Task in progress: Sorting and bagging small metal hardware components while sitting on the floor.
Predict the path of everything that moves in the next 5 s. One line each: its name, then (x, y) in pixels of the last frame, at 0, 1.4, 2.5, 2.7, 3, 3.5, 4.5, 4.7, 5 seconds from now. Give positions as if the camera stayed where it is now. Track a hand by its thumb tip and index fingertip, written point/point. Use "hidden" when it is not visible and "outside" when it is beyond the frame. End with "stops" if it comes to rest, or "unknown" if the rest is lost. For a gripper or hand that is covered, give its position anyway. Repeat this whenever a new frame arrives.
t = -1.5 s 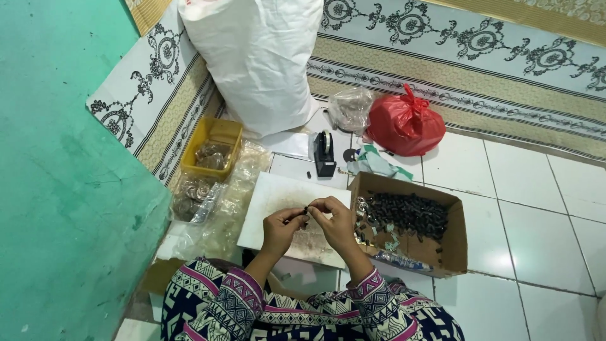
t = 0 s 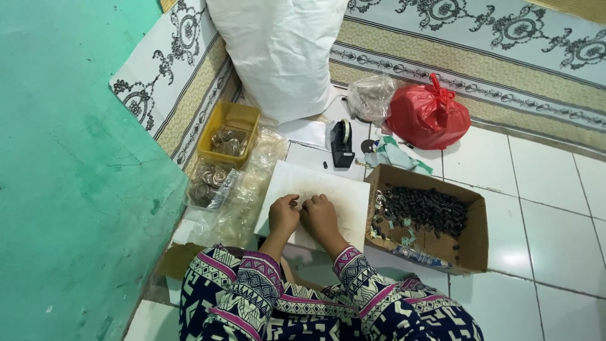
left hand: (295, 210)/(296, 199) (394, 221)/(396, 216) (385, 238)/(391, 213) (388, 242)/(393, 217) (382, 251)/(391, 225) (386, 244)/(389, 229) (399, 235)/(392, 226) (399, 231)/(393, 224) (388, 227)/(387, 221)
right hand: (304, 210)/(305, 207) (408, 230)/(407, 222) (405, 236)/(404, 229) (396, 243)/(396, 237) (406, 236)/(405, 233) (409, 232)/(415, 217) (396, 231)/(398, 220) (398, 230)/(396, 223) (392, 230)/(394, 223)

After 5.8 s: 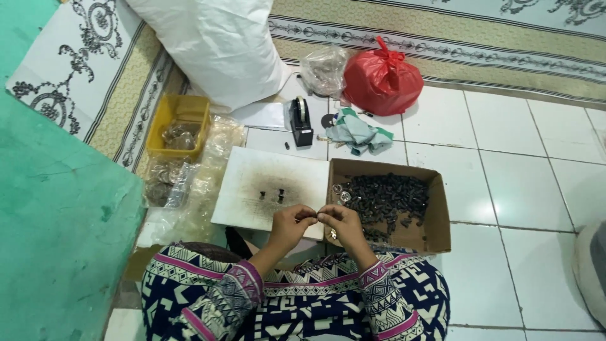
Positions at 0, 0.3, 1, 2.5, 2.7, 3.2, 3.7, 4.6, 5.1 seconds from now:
small black hardware piece: (316, 216) (296, 205) (256, 192) (259, 196) (261, 197) (264, 192) (267, 188) stops
small black hardware piece: hidden hidden hidden hidden hidden hidden hidden (357, 206) (321, 222)
left hand: (314, 221)/(314, 214) (289, 214)/(290, 207) (252, 197)/(254, 192) (256, 205)/(257, 201) (258, 207)/(257, 201) (289, 203)/(295, 193) (359, 233)/(362, 225) (363, 213)/(359, 208) (320, 228)/(322, 223)
right hand: (318, 218)/(319, 213) (299, 204)/(299, 200) (256, 194)/(258, 189) (259, 197)/(262, 193) (262, 196)/(265, 189) (383, 212)/(382, 203) (371, 220)/(367, 215) (363, 205)/(362, 202) (327, 222)/(325, 224)

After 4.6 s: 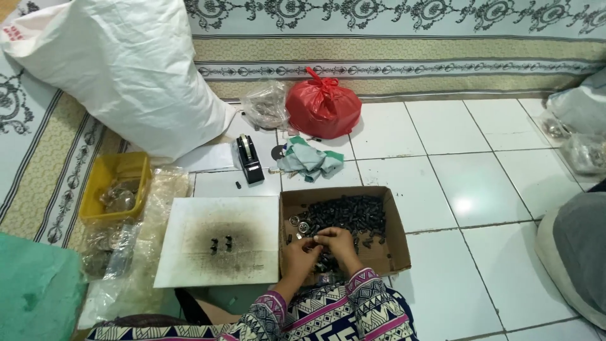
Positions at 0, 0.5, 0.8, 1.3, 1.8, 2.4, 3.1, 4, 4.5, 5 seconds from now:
small black hardware piece: (315, 241) (276, 267) (272, 263) (264, 269) (239, 248) (217, 249) hidden (216, 239) stops
left hand: (319, 248)/(315, 243) (273, 275)/(275, 269) (267, 272)/(270, 266) (259, 277)/(262, 271) (233, 258)/(236, 245) (210, 240)/(208, 230) (212, 240)/(212, 229) (328, 246)/(330, 242) (324, 248)/(329, 242) (303, 246)/(301, 243)
right hand: (318, 240)/(318, 236) (280, 268)/(278, 270) (274, 266)/(272, 264) (266, 271)/(266, 271) (241, 255)/(241, 246) (220, 244)/(221, 241) (237, 242)/(234, 238) (337, 247)/(335, 244) (338, 244)/(338, 247) (311, 241)/(309, 239)

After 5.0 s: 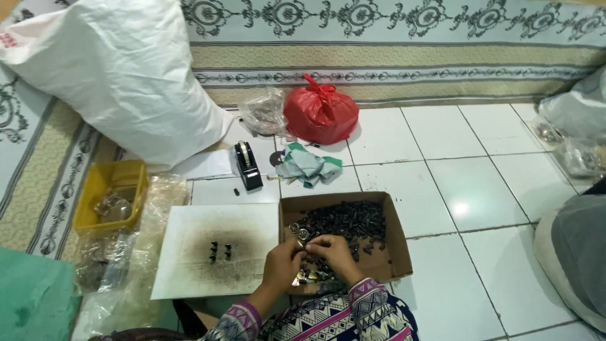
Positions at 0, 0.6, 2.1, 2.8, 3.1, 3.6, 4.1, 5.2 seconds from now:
small black hardware piece: (304, 245) (249, 255) (201, 247) (205, 241) (213, 240) (217, 247) (217, 241) (217, 241)
left hand: (301, 256)/(300, 253) (239, 268)/(240, 261) (188, 257)/(186, 249) (194, 251)/(195, 241) (206, 249)/(206, 237) (205, 245)/(207, 234) (198, 244)/(198, 233) (319, 253)/(324, 243)
right hand: (310, 249)/(308, 247) (249, 257)/(246, 253) (193, 250)/(198, 246) (197, 250)/(202, 241) (210, 242)/(211, 237) (216, 248)/(212, 244) (234, 236)/(230, 231) (329, 245)/(326, 245)

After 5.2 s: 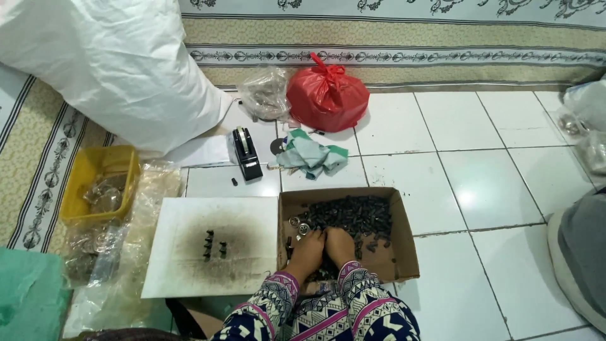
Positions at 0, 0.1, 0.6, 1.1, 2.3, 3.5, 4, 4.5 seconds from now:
small black hardware piece: hidden hidden (322, 231) (276, 260) (215, 274) (199, 270) (184, 230) (210, 231)
left hand: (317, 246)/(323, 236) (318, 245)/(323, 235) (320, 240)/(320, 226) (274, 265)/(270, 264) (216, 281)/(218, 276) (199, 277)/(201, 268) (187, 240)/(183, 223) (198, 228)/(204, 217)
right hand: (328, 237)/(325, 237) (329, 238)/(326, 237) (325, 233)/(327, 230) (284, 261)/(281, 260) (222, 275)/(224, 276) (207, 270)/(205, 269) (186, 233)/(191, 224) (218, 230)/(217, 226)

